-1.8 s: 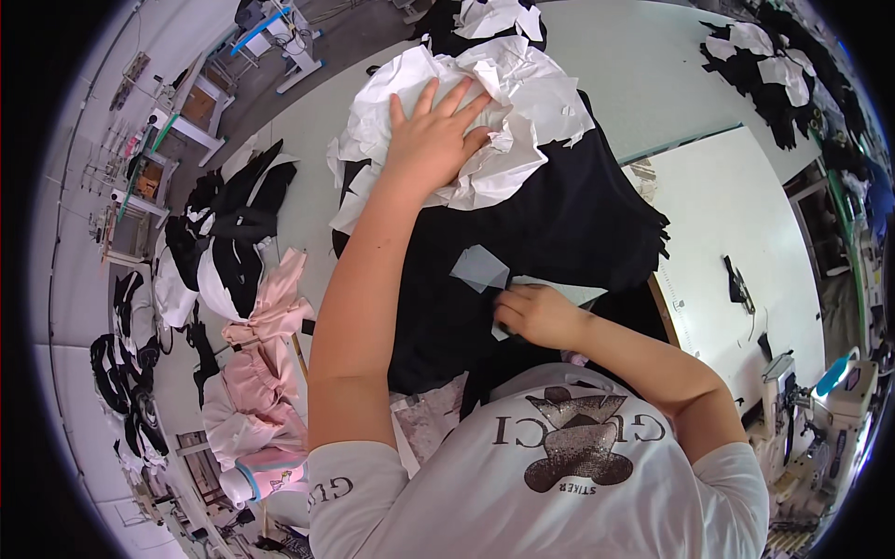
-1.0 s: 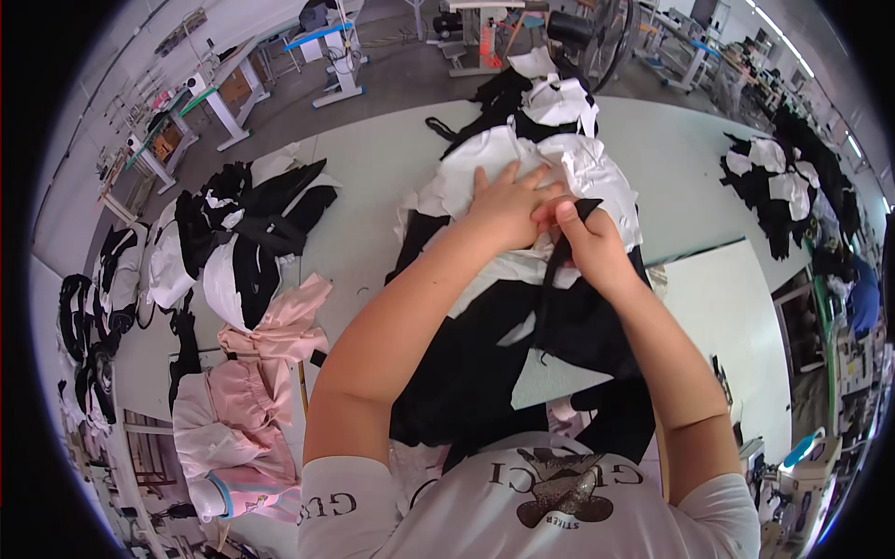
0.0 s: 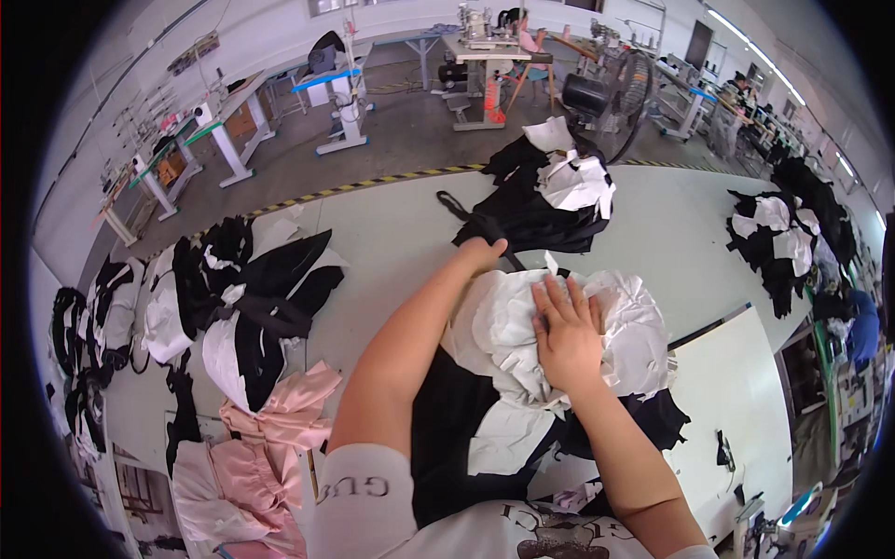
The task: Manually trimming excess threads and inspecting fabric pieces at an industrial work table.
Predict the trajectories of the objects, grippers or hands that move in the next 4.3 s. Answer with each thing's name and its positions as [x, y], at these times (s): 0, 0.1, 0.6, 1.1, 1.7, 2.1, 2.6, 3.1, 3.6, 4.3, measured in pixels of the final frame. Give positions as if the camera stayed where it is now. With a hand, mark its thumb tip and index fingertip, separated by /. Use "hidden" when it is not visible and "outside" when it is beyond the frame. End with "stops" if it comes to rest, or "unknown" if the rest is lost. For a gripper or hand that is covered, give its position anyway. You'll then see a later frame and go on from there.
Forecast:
black fabric tie strip: [512, 260] [515, 262] [493, 238] [673, 347] [692, 396] [665, 341] [640, 356] [638, 361] [624, 367] [624, 359]
left hand: [504, 241]/[492, 260] [514, 247]/[498, 265] [462, 159]/[476, 174] [683, 419]/[663, 403] [735, 355]/[740, 350] [710, 292]/[705, 284] [645, 323]/[649, 311] [620, 318]/[615, 317] [607, 321]/[601, 324] [597, 328]/[612, 330]
right hand: [537, 321]/[540, 288] [533, 323]/[537, 288] [532, 319]/[534, 286] [576, 341]/[579, 315] [600, 355]/[598, 323] [606, 369]/[586, 350] [646, 326]/[614, 292] [647, 336]/[618, 304] [618, 355]/[624, 350] [610, 356]/[619, 346]

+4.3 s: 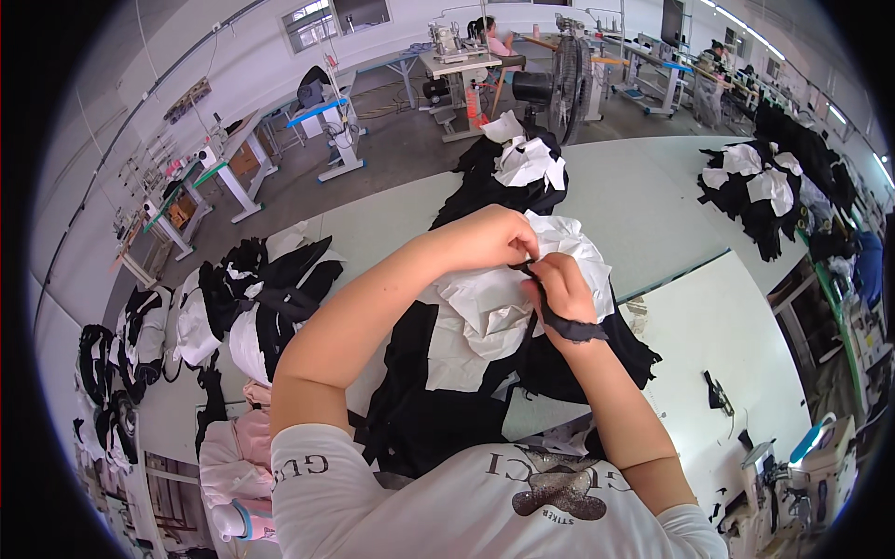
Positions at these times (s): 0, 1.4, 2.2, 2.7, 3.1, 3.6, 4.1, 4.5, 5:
black fabric tie strip: [534, 277] [537, 309] [533, 317] [540, 324] [542, 300] [518, 262] [524, 278] [520, 278] [551, 270]
left hand: [517, 260]/[533, 262] [507, 227]/[509, 229] [483, 222]/[482, 224] [466, 216]/[476, 219] [519, 237]/[517, 246] [513, 232]/[513, 240] [504, 211]/[506, 211] [476, 213]/[478, 213] [563, 247]/[558, 253]
right hand: [533, 283]/[536, 271] [617, 438]/[610, 442] [591, 426]/[586, 440] [613, 456]/[605, 462] [716, 226]/[711, 272] [526, 252]/[525, 256] [544, 265]/[537, 273] [530, 275]/[525, 287] [532, 273]/[531, 293]

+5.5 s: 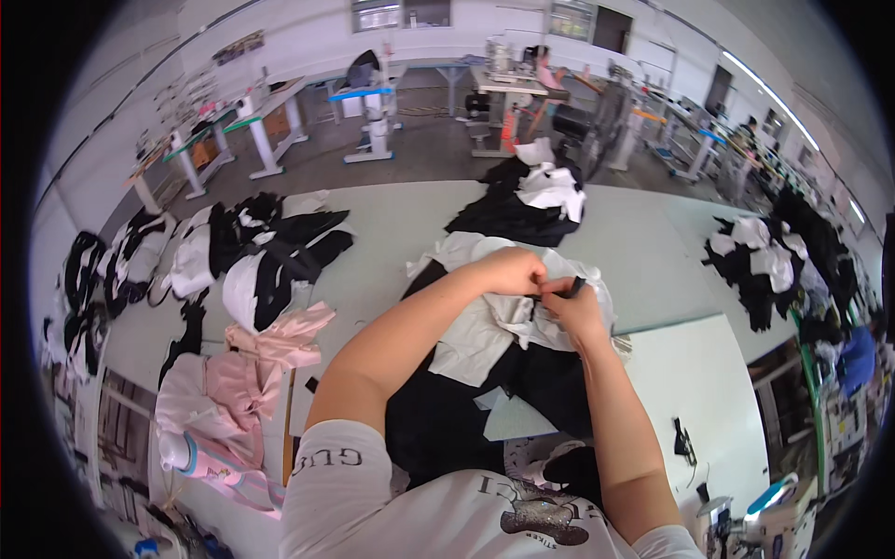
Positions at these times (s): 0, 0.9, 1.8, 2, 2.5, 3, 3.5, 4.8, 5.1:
large black fabric bundle with white paper: [503, 347] [503, 347] [510, 341] [493, 340] [483, 341] [510, 285] [664, 286] [692, 288] [688, 282]
black fabric tie strip: [557, 293] [552, 296] [691, 241] stops
left hand: [537, 293]/[537, 288] [538, 285]/[526, 281] [414, 264]/[418, 262] [396, 293]/[397, 285] [445, 256]/[454, 249] [581, 232]/[591, 225] [646, 311]/[650, 308] [714, 270]/[704, 242] [729, 275]/[718, 246]
right hand: [546, 295]/[547, 291] [551, 292]/[555, 287] [565, 353]/[585, 326] [554, 362]/[585, 326] [557, 382]/[578, 323] [550, 328]/[552, 304] [587, 309]/[583, 295] [563, 375]/[544, 371] [558, 377]/[537, 374]

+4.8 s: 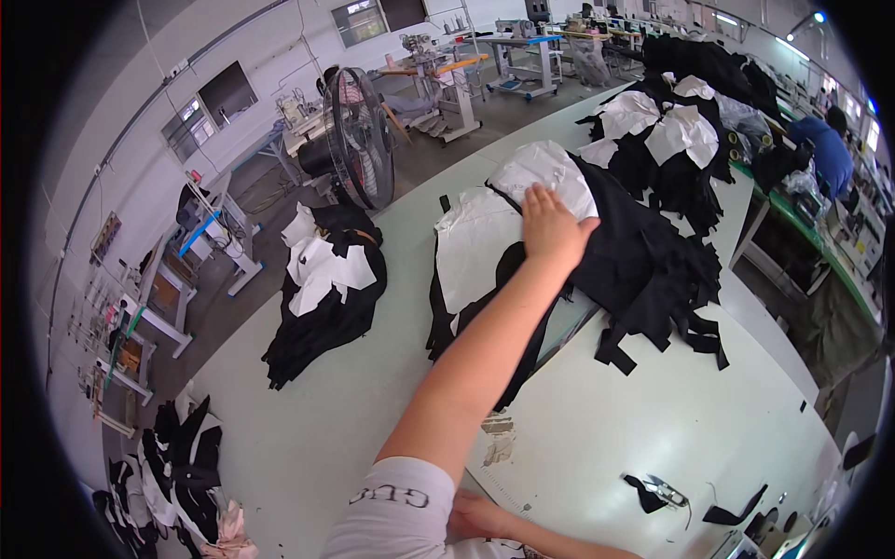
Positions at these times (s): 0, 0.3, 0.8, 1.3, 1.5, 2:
small black fabric bundle with white paper: [329, 286] [329, 286] [329, 286] [329, 286] [329, 286] [359, 287]
left hand: [583, 215]/[543, 185] [611, 203]/[571, 174] [530, 258]/[516, 231] [524, 266]/[511, 238] [427, 256]/[421, 232] [318, 287]/[305, 287]
right hand: [436, 495]/[417, 496] [437, 495]/[418, 496] [445, 494]/[419, 497] [458, 491]/[431, 493] [470, 485]/[442, 487] [469, 485]/[443, 487]

